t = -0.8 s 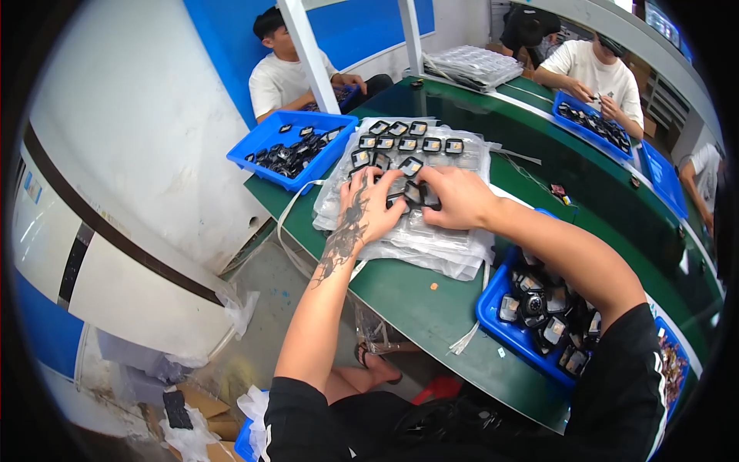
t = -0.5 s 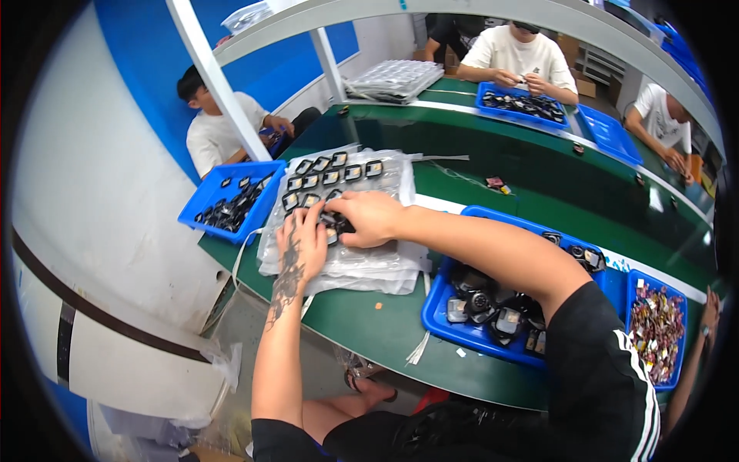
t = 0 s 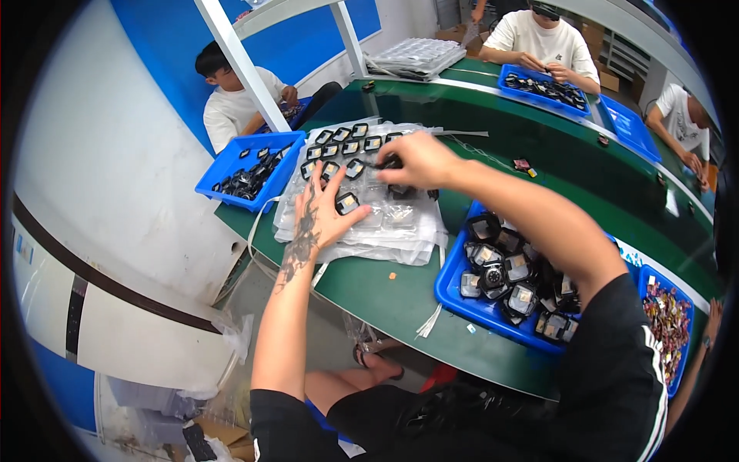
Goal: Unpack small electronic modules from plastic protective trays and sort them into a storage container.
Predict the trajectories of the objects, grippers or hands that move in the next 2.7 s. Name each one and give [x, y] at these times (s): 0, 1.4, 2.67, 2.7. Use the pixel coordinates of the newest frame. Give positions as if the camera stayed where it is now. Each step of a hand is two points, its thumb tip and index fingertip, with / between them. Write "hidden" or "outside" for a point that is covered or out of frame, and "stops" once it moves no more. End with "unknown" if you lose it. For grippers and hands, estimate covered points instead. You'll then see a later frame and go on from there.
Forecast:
bunch of black electronic modules: [390, 165] [464, 195] hidden hidden
bunch of black electronic modules: [327, 173] [343, 175] [536, 232] [530, 232]
left hand: [362, 212]/[339, 169] [365, 174]/[338, 168] [562, 293]/[562, 256] [561, 296]/[563, 254]
right hand: [383, 178]/[384, 162] [462, 212]/[464, 195] [390, 127]/[379, 120] [374, 130]/[362, 122]

